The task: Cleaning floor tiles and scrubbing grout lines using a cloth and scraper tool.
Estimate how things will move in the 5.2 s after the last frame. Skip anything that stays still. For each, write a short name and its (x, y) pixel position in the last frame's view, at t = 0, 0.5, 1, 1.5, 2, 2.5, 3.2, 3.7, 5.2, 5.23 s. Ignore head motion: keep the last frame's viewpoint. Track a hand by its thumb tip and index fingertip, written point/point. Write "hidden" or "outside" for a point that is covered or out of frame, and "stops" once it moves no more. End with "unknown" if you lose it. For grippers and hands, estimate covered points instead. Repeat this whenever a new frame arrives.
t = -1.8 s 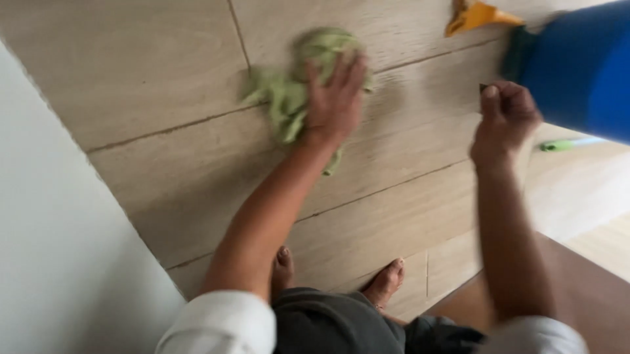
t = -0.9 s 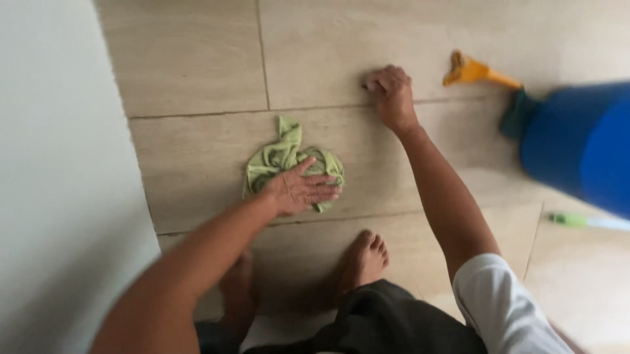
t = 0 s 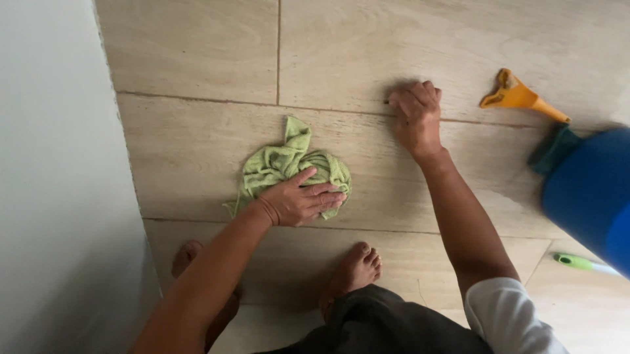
light green cloth: (292, 169) (292, 171) (291, 168) (294, 164) (295, 106) (204, 155) stops
dark green scouring pad: (553, 148) (553, 148) (553, 148) (553, 148) (485, 140) (430, 134) (376, 101) (370, 99) (405, 105) (388, 104)
small dark razor blade: (387, 101) (384, 99) (379, 96) (402, 155) (422, 209) stops
left hand: (318, 213)/(340, 200) (317, 215)/(338, 202) (317, 214)/(337, 202) (329, 205)/(350, 188) (336, 110)/(338, 75) (219, 131)/(194, 107) stops
right hand: (400, 99)/(391, 102) (405, 99)/(390, 100) (400, 96)/(387, 99) (411, 138)/(410, 144) (563, 132)/(589, 103) (417, 155)/(422, 139) (362, 126)/(362, 116) (359, 122)/(355, 119) (385, 121)/(383, 119) (378, 120)/(376, 119)

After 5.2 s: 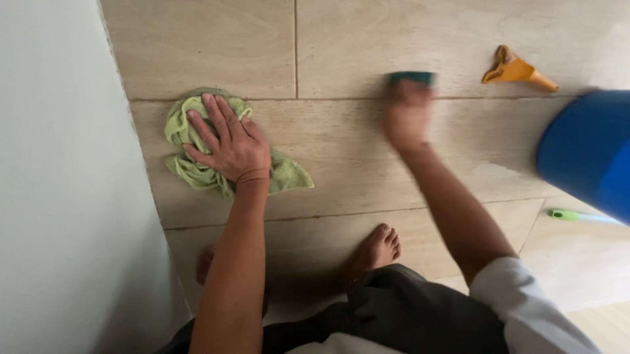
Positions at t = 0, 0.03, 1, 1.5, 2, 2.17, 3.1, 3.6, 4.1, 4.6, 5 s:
light green cloth: (220, 145) (221, 145) (221, 145) (219, 144) (220, 144) (221, 145) (218, 140) (217, 143) (290, 98) (409, 122) (301, 133)
dark green scouring pad: (411, 81) (395, 81) (366, 82) (403, 84) (401, 86) (359, 81) (321, 48) (327, 89) (521, 113) (574, 93) (499, 88)
left hand: (239, 116)/(213, 95) (240, 117)/(214, 95) (240, 117)/(215, 96) (236, 118)/(211, 96) (239, 118)/(213, 96) (237, 118)/(211, 97) (235, 112)/(210, 91) (238, 115)/(215, 91) (332, 89)/(325, 54) (439, 158)/(461, 141) (339, 148)/(349, 121)
right hand: (392, 98)/(390, 96) (386, 97)/(384, 96) (361, 107)/(358, 103) (395, 107)/(395, 94) (386, 105)/(384, 100) (352, 108)/(348, 103) (324, 80)/(315, 63) (335, 114)/(322, 99) (537, 111)/(530, 105) (559, 104)/(576, 92) (496, 108)/(504, 102)

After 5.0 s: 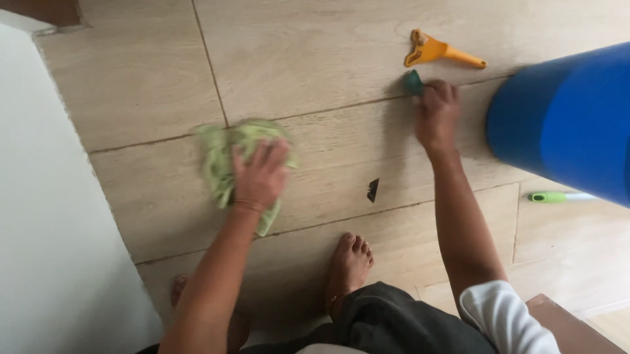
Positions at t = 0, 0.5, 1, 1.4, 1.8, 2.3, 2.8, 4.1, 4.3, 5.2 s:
light green cloth: (243, 165) (217, 169) (216, 168) (217, 172) stops
dark green scouring pad: (413, 83) (407, 89) (402, 89) (400, 88) (385, 91) (386, 93) (402, 88) (355, 102) (399, 89) (401, 89)
left hand: (283, 170)/(286, 144) (263, 163)/(260, 141) (261, 162)/(258, 140) (262, 165)/(258, 142) stops
right hand: (421, 100)/(425, 93) (405, 100)/(416, 78) (396, 90)/(404, 92) (392, 88)/(401, 92) (388, 90)/(395, 97) (375, 91)/(384, 96) (395, 88)/(401, 91) (353, 100)/(361, 103) (388, 90)/(394, 98) (386, 94)/(391, 98)

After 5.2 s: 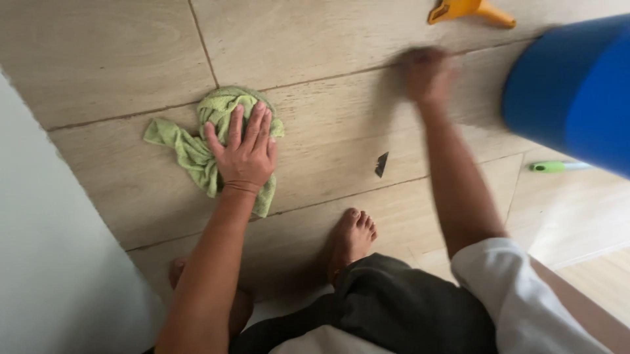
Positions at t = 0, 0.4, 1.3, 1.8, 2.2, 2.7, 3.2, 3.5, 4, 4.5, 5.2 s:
light green cloth: (220, 140) (222, 140) (221, 137) (226, 137) (225, 136) (319, 69) (378, 58) (192, 99) (156, 123) (158, 121) (162, 126)
dark green scouring pad: (432, 48) (434, 47) (452, 43) (482, 48) (511, 53) (553, 60) (540, 59) (468, 48) (461, 45) (438, 72) (485, 115)
left hand: (270, 135)/(267, 108) (272, 135)/(269, 108) (269, 134)/(267, 109) (272, 134)/(270, 110) (270, 134)/(268, 109) (367, 80)/(374, 46) (417, 76)/(432, 50) (227, 98)/(210, 59) (179, 106)/(161, 77) (185, 103)/(170, 77) (187, 106)/(167, 80)
right hand: (413, 54)/(418, 59) (415, 50)/(418, 57) (429, 45)/(427, 52) (416, 52)/(420, 52) (404, 49)/(408, 53) (521, 70)/(525, 76) (515, 70)/(518, 64) (466, 65)/(468, 60) (453, 62)/(450, 57) (437, 90)/(436, 87) (381, 162)/(392, 160)

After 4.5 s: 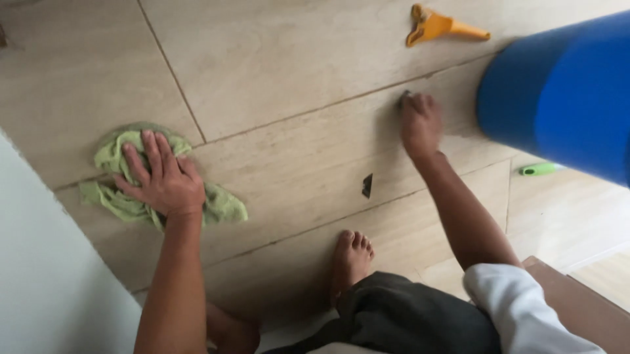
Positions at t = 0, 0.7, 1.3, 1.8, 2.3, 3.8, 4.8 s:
dark green scouring pad: (405, 98) (458, 136) stops
small dark razor blade: (367, 185) (373, 177) (409, 121) (442, 70) (443, 66) (440, 74) (444, 75)
right hand: (414, 109)/(413, 106) (367, 186)/(378, 183) (421, 138)/(423, 144) (450, 72)/(450, 66) (452, 71)/(451, 65) (454, 76)/(452, 73) (451, 80)/(446, 76)

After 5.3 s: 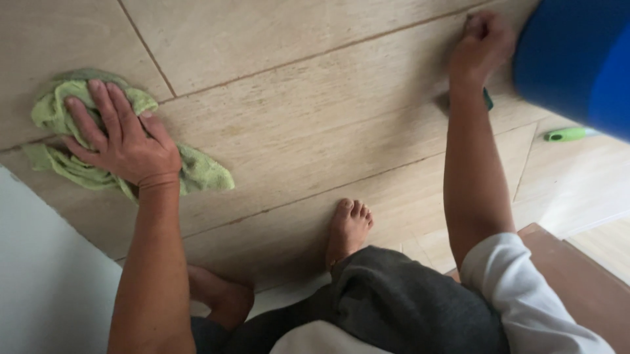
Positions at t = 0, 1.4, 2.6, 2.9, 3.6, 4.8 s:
light green cloth: (113, 134) (395, 43) (218, 125) (218, 126) (218, 126) (407, 50)
small dark razor blade: (469, 17) (507, 56) (458, 19) (454, 25) (457, 22) hidden
left hand: (137, 119)/(109, 84) (451, 48)/(481, 11) (243, 100)/(227, 71) (243, 101)/(227, 72) (240, 100)/(225, 70) (462, 53)/(490, 17)
right hand: (471, 24)/(469, 23) (517, 62)/(512, 59) (466, 25)/(462, 25) (463, 27)/(461, 25) (462, 29)/(460, 27) (514, 42)/(511, 45)

